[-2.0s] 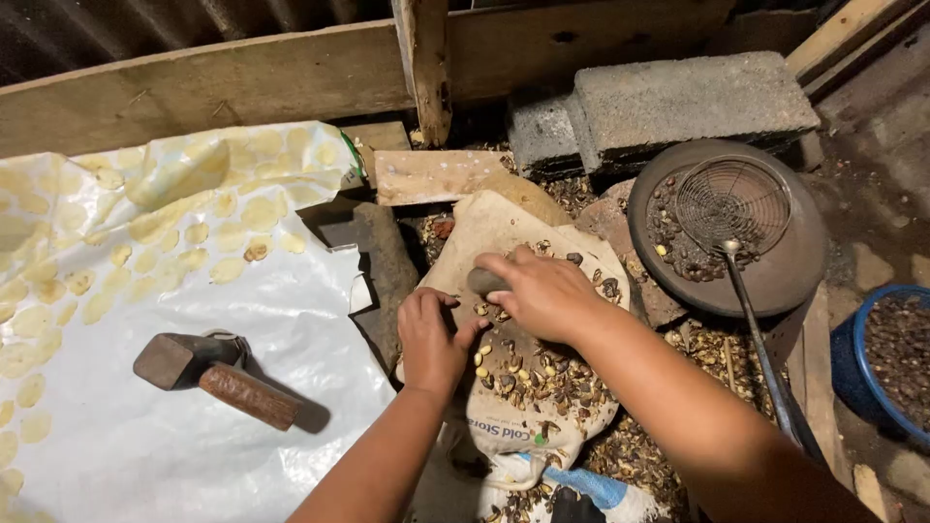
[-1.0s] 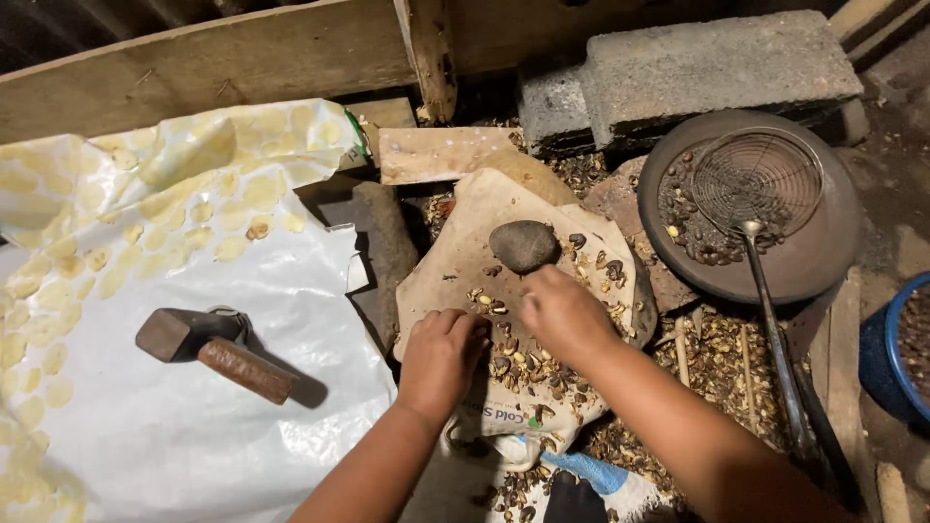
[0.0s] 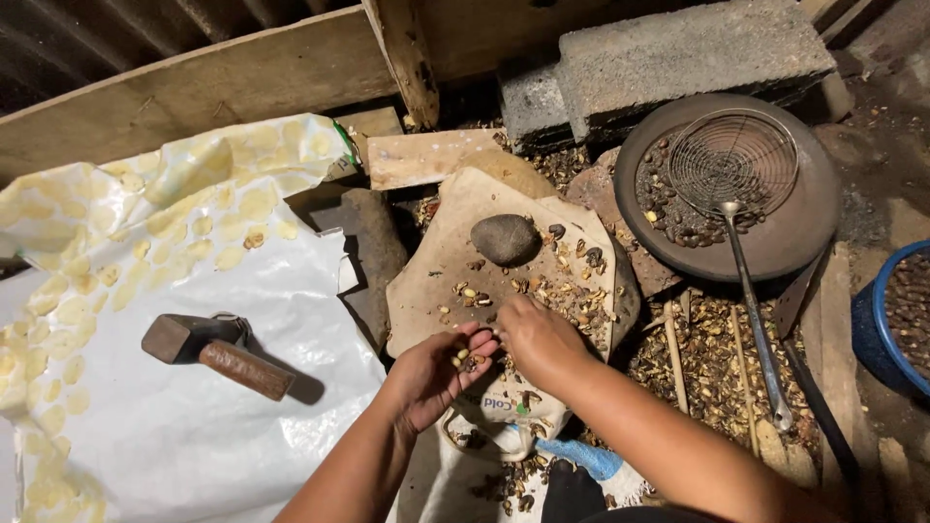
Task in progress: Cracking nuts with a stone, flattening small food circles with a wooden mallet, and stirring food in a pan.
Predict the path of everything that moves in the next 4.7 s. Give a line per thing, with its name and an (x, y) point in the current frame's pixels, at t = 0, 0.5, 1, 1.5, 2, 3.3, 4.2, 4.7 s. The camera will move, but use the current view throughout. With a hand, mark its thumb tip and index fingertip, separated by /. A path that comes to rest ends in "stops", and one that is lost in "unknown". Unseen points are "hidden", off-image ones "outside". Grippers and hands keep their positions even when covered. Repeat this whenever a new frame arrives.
square-headed mallet with wooden handle: (212, 350) (212, 350) (212, 350) (212, 350) (212, 350) (212, 350) (190, 311) (234, 193)
handful of pale yellow nut kernels: (462, 357) (478, 329) (453, 333) hidden hidden (371, 314) outside hidden
left hand: (453, 333)/(476, 325) (493, 330)/(488, 321) (450, 312)/(470, 310) (397, 305)/(407, 306) (459, 345)/(456, 335) (403, 320)/(432, 318) (135, 303)/(155, 293) (272, 252)/(265, 250)
right hand: (510, 325)/(509, 327) (517, 337)/(508, 324) (522, 325)/(514, 311) (499, 326)/(491, 322) (466, 293)/(456, 282) (424, 331)/(409, 326) (209, 339)/(226, 319) (239, 229)/(251, 200)

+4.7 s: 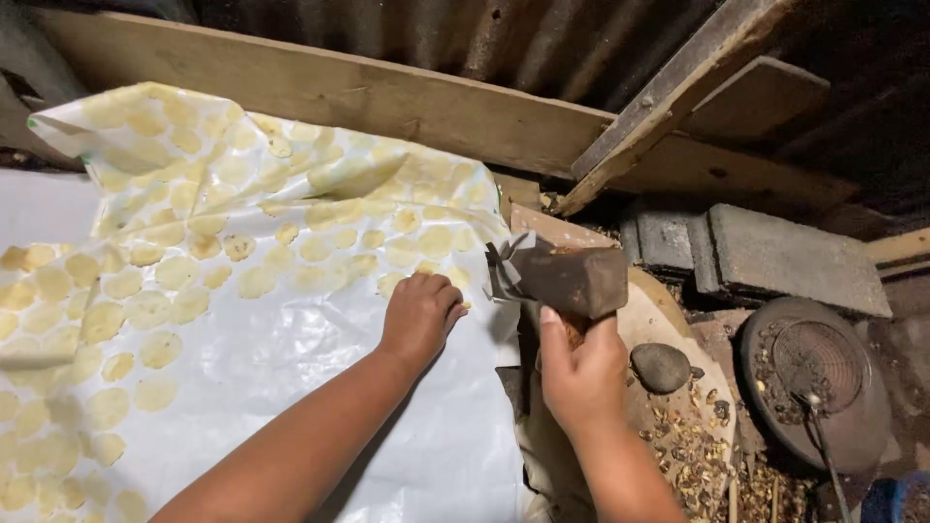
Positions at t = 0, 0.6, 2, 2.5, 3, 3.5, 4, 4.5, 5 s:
square-headed mallet with wooden handle: (567, 286) (490, 293) (495, 273) (455, 272) (431, 307) (420, 299) (398, 302) (383, 289) (359, 294)
left hand: (463, 308)/(457, 303) (433, 312)/(429, 308) (394, 323)/(387, 309) (384, 318)/(380, 319) (352, 318)/(346, 317) (350, 323)/(350, 321) (338, 311)/(334, 311) (317, 329)/(324, 312) (306, 323)/(304, 299)
right hand: (550, 320)/(565, 294) (488, 319)/(521, 305) (471, 318)/(478, 287) (455, 308)/(467, 298) (433, 346)/(460, 318) (418, 330)/(447, 333) (401, 340)/(435, 316) (386, 328)/(416, 312) (370, 333)/(396, 322)

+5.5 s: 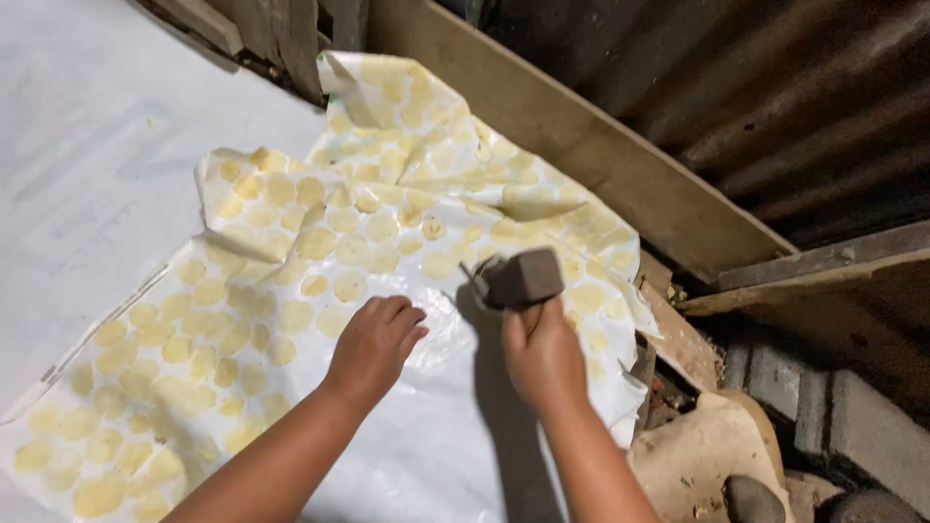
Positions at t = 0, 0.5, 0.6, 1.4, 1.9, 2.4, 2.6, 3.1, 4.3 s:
square-headed mallet with wooden handle: (520, 282) (605, 239) (552, 265) (477, 300) (485, 264) (486, 255) (455, 280) (505, 253) (482, 312)
left hand: (425, 331)/(422, 317) (452, 305)/(458, 262) (435, 313)/(447, 260) (432, 362)/(423, 309) (402, 310)/(413, 303) (402, 308)/(400, 271) (391, 324)/(400, 316) (416, 304)/(419, 263) (365, 307)/(375, 285)
right hand: (507, 318)/(531, 319) (574, 287)/(579, 275) (526, 311)/(539, 296) (474, 336)/(506, 318) (481, 302)/(508, 299) (473, 295)/(502, 300) (453, 316)/(479, 319) (488, 299)/(505, 309) (471, 350)/(496, 345)

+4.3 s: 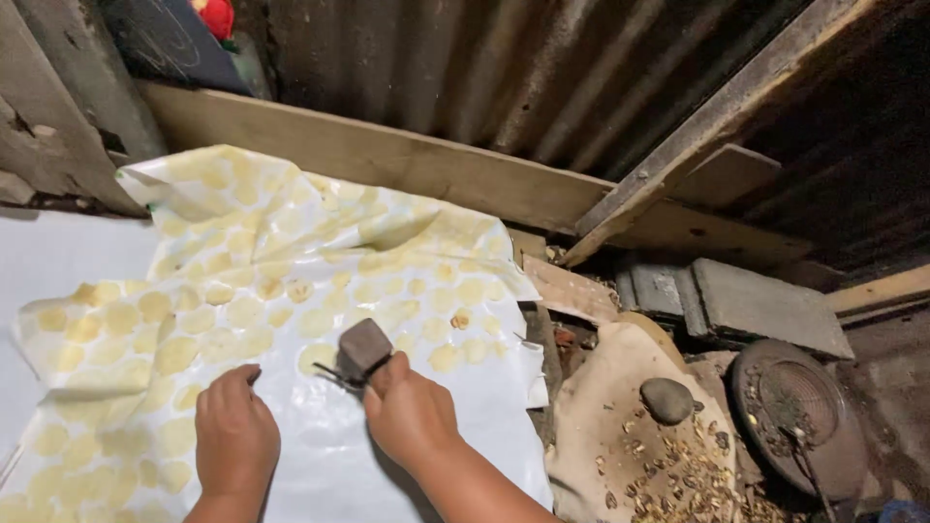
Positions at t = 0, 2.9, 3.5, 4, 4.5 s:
round grey stone: (666, 400) (666, 400) (666, 400) (666, 400) (668, 431)
square-headed mallet with wooden handle: (363, 356) (567, 449) stops
long-handled wire skimmer: (798, 436) (904, 513) outside (876, 517) (819, 492)
right hand: (372, 395)/(396, 379) outside outside outside outside

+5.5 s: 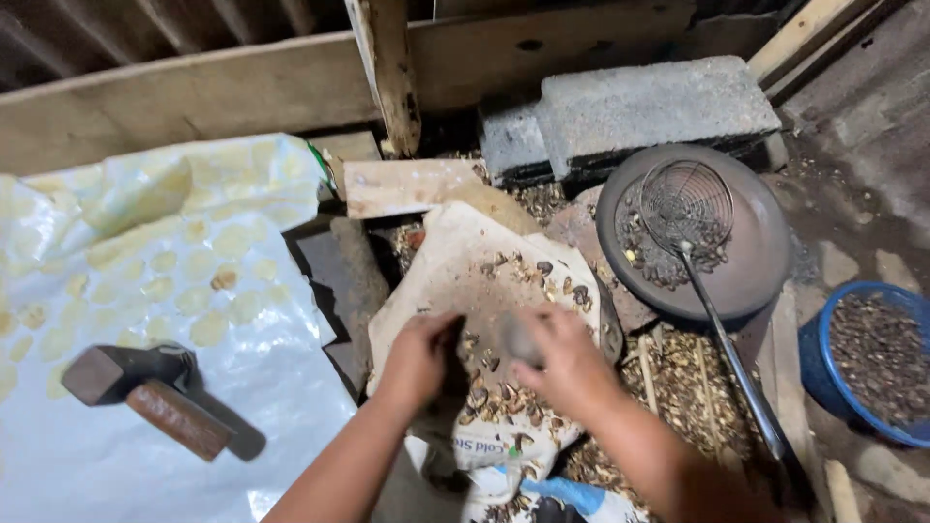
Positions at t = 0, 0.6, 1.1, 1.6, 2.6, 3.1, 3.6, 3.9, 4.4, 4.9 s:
round grey stone: (520, 338) (504, 313) (502, 321) (483, 313) (503, 315) (488, 321) (463, 316) (479, 322) (450, 308) (466, 312)
left hand: (444, 339)/(460, 315) (486, 332)/(481, 321) (469, 330)/(468, 325) (458, 340)/(457, 328) (448, 341)/(449, 323) (441, 335)/(440, 321) (450, 341)/(436, 320) (422, 349)/(428, 335) (418, 335)/(401, 297) (445, 344)/(422, 305)
right hand: (513, 368)/(514, 313) (502, 322)/(503, 285) (502, 327)/(499, 291) (482, 324)/(477, 291) (496, 333)/(493, 296) (477, 333)/(479, 299) (452, 334)/(451, 299) (466, 329)/(471, 296) (438, 323)/(434, 289) (448, 320)/(453, 288)

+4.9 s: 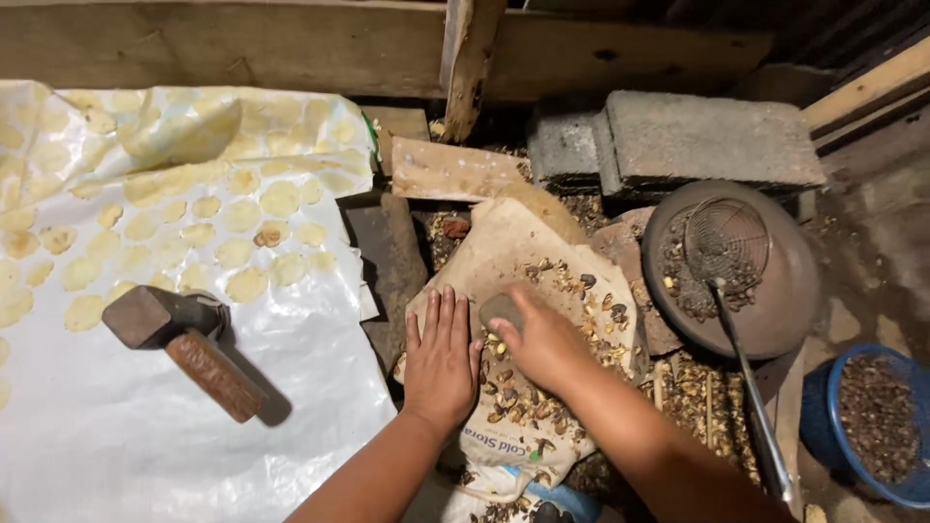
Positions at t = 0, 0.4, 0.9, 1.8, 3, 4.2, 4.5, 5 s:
round grey stone: (501, 312) (544, 293) (579, 302) stops
square-headed mallet with wooden handle: (180, 340) (180, 340) (180, 340) (180, 340) (180, 340) (327, 247) (319, 288) (310, 283)
left hand: (481, 341)/(463, 298) (472, 341)/(468, 306) (487, 320)/(475, 322) (464, 319)/(477, 309) (430, 276)/(446, 269) (301, 291)/(308, 288) (236, 298)/(238, 286) (195, 309)/(196, 295)
right hand: (493, 319)/(500, 287) (541, 308)/(534, 274) (532, 355)/(532, 348) (514, 360)/(504, 354) (588, 327)/(587, 302) (325, 292)/(343, 291) (312, 324)/(340, 312) (312, 321)/(328, 322)

